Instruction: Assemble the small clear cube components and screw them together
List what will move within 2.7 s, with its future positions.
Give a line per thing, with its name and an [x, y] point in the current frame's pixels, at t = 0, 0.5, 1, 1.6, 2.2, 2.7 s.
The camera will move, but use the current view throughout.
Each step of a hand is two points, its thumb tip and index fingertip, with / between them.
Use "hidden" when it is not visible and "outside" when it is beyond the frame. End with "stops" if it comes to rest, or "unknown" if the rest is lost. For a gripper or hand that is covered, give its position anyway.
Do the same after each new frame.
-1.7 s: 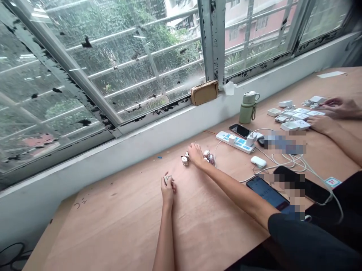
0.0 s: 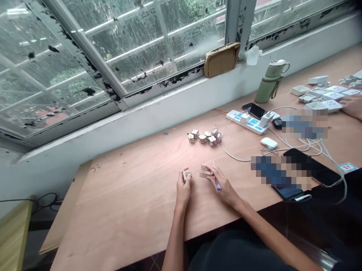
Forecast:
small clear cube assembly: [186, 175] [193, 185] [197, 187] [198, 188] [191, 188] [194, 154]
purple-handled screwdriver: [217, 180] [215, 193] [211, 194] [213, 194] [221, 177] [226, 184]
small clear cube cover: [204, 172] [201, 184] hidden hidden hidden hidden
left hand: [189, 174]/[188, 169] [189, 185]/[191, 178] [193, 187]/[197, 182] [197, 189]/[198, 181] [196, 190]/[189, 182] [201, 156]/[194, 152]
right hand: [208, 178]/[205, 165] [209, 191]/[202, 178] [205, 193]/[198, 180] [208, 194]/[201, 182] [219, 177]/[214, 163] [232, 186]/[223, 168]

